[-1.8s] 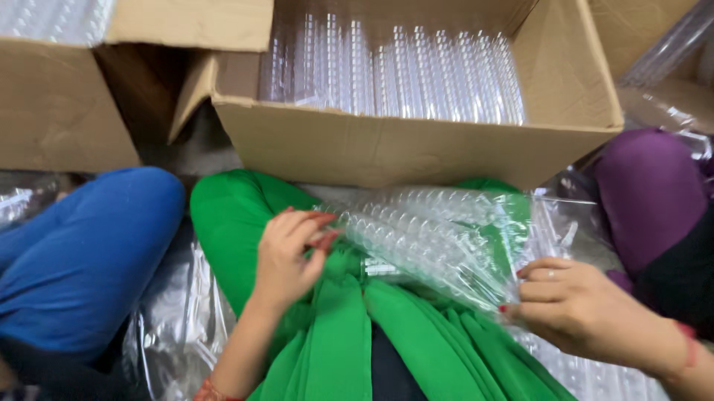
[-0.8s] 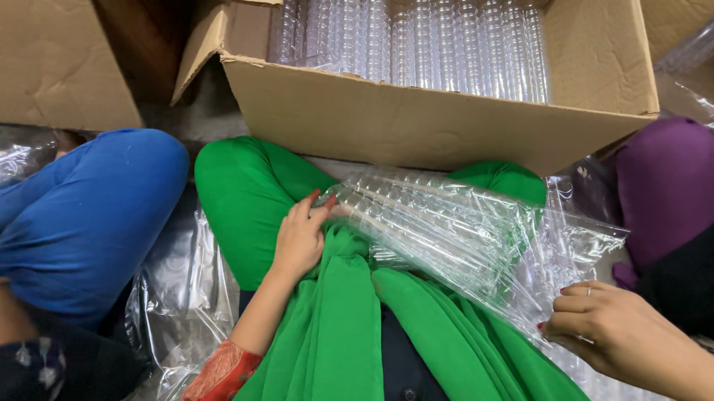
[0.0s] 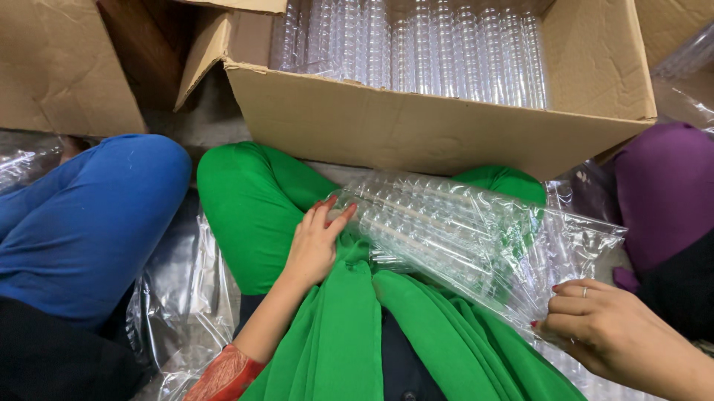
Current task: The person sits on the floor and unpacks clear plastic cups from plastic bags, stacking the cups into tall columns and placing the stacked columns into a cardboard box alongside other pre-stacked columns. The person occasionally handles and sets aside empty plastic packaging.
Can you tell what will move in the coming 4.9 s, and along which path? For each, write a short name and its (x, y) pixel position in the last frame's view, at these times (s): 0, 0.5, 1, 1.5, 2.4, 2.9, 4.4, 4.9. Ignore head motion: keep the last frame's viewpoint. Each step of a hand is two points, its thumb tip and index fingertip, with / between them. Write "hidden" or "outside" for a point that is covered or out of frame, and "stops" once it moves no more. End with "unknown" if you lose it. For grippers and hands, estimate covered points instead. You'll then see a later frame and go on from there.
clear plastic bag of stacked cups: (457, 239) (452, 239) (449, 239) (447, 241) (437, 245) stops
left hand: (329, 238)/(353, 206) (344, 246)/(373, 216) (352, 253)/(382, 222) (363, 266)/(403, 236) (378, 280)/(415, 250) (388, 283)/(422, 259) (380, 281)/(402, 255) (346, 192)/(344, 194)
right hand: (541, 341)/(552, 334) (540, 346)/(540, 335) (536, 345)/(536, 333) (536, 348)/(532, 334) (527, 360)/(525, 349) (528, 369)/(523, 360) (529, 386)/(537, 375) (532, 381)/(535, 370)

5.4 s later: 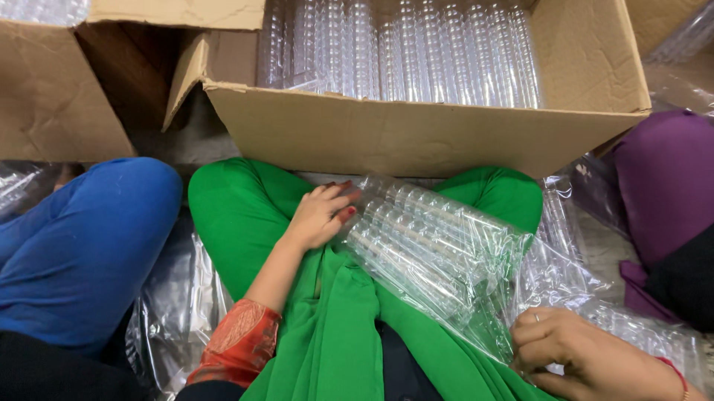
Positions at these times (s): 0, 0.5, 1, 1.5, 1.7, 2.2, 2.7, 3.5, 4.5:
clear plastic bag of stacked cups: (435, 256) (436, 253) (431, 255) (433, 254) (431, 257) (432, 257) (430, 257) (432, 250) (352, 161)
left hand: (349, 213)/(356, 197) (370, 223)/(374, 205) (385, 237)/(390, 211) (401, 254)/(407, 219) (402, 258)/(408, 224) (424, 282)/(431, 240) (424, 283)/(431, 240) (374, 204)/(367, 189) (296, 109)/(321, 116)
right hand: (532, 387)/(536, 378) (536, 388)/(537, 376) (537, 386)/(529, 378) (527, 385)/(526, 378) (527, 389)/(524, 381) (528, 393)/(525, 382) (519, 388)/(525, 382) (514, 360)/(514, 360) (417, 121)/(400, 125)

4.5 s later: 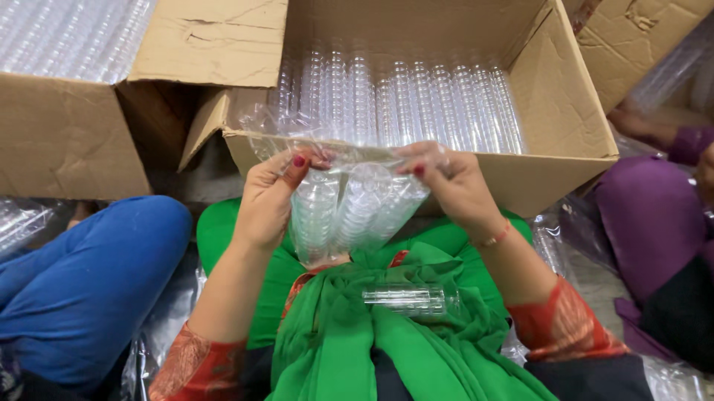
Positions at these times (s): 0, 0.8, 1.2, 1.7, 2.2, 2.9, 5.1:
clear plastic bag of stacked cups: (355, 200) (402, 237) (385, 226) (421, 245) (406, 228) (405, 225) hidden
left hand: (306, 155)/(328, 161) (344, 227)/(369, 232) (327, 209)/(352, 214) (347, 220)/(373, 215) (334, 194)/(321, 164) (328, 206)/(349, 197) (378, 277)/(381, 244)
right hand: (413, 166)/(398, 169) (494, 201)/(475, 211) (450, 213)/(422, 215) (539, 194)/(505, 200) (477, 181)/(468, 151) (462, 233)/(471, 162) unknown

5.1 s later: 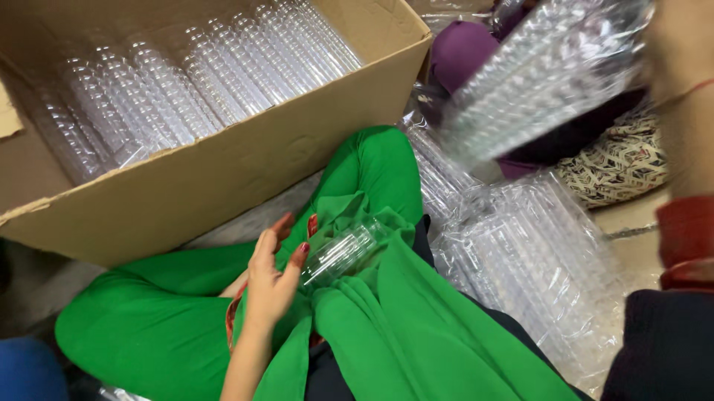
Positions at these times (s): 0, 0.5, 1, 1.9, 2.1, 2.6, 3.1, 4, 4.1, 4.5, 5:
clear plastic bag of stacked cups: hidden (459, 148) (448, 153) (449, 138) (449, 142) (443, 132) (431, 121) (421, 168) (412, 172) stops
short stack of clear cups: (340, 252) (340, 252) (340, 252) (340, 252) (340, 252) (340, 252) (340, 252) (340, 252) (340, 252) (329, 256) (356, 152)
open cardboard box of cup columns: (206, 117) (206, 117) (206, 117) (206, 117) (206, 117) (206, 117) (228, 84) (228, 67) stops
left hand: (304, 248)/(289, 217) (315, 249)/(303, 224) (316, 250)/(306, 228) (322, 233)/(313, 217) (315, 235)/(302, 218) (375, 109)/(390, 73) (375, 72)/(377, 42) (241, 293)/(220, 280) (255, 299)/(236, 286) (321, 275)/(301, 255) (348, 264)/(333, 265)

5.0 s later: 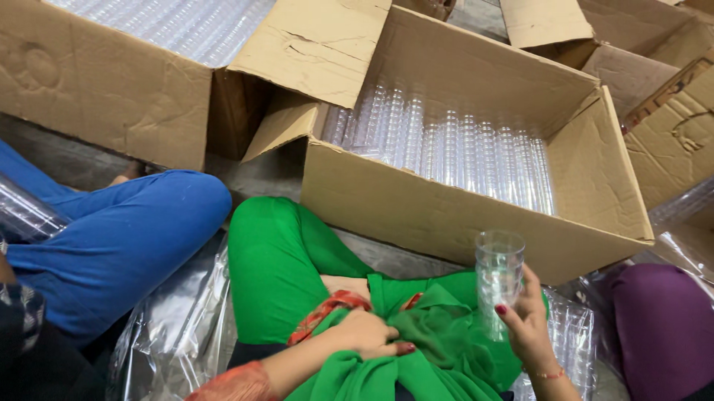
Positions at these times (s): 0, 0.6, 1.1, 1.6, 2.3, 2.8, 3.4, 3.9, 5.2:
short stack of clear cups: (499, 284) (538, 146) (521, 170) (490, 74) (460, 112) (435, 89) (466, 79) (471, 78) (459, 57)
tall column of clear cups: hidden hidden hidden hidden hidden (458, 193) (458, 193) (458, 193) (583, 45)
left hand: (405, 352)/(390, 340) (408, 242)/(417, 210) (417, 232)/(405, 216) (416, 228)/(400, 216) (463, 149)/(445, 118) (447, 109)/(421, 103) (469, 112)/(448, 73) (474, 109)/(453, 69) (458, 95)/(438, 37)
right hand: (499, 306)/(513, 262) (510, 169)/(546, 155) (497, 195)/(536, 174) (471, 102)/(508, 68) (471, 106)/(487, 91) (442, 169)/(457, 186) (429, 223)/(454, 198) (429, 233)/(453, 223) (475, 121)/(498, 97)

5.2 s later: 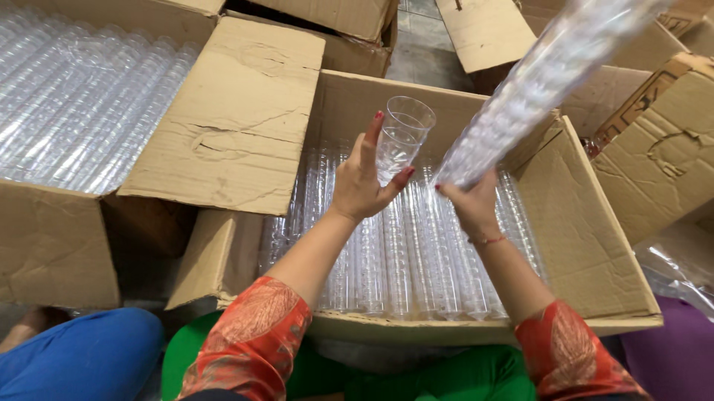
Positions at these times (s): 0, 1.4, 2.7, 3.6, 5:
short stack of clear cups: (402, 139) (356, 163) (313, 184) (330, 158) (303, 118)
tall column of clear cups: (541, 84) (455, 116) (406, 137) (354, 235) (356, 235)
short stack of clear cups: (302, 256) (302, 256) (302, 256) (302, 256) (389, 180)
left hand: (410, 172)/(373, 115) (369, 164)/(345, 144) (327, 207)/(303, 174) (344, 174)/(316, 152) (306, 113)/(246, 105)
right hand: (437, 185)/(458, 154) (401, 199)/(407, 183) (371, 231)/(380, 217) (348, 264)/(374, 222) (393, 213)/(406, 181)

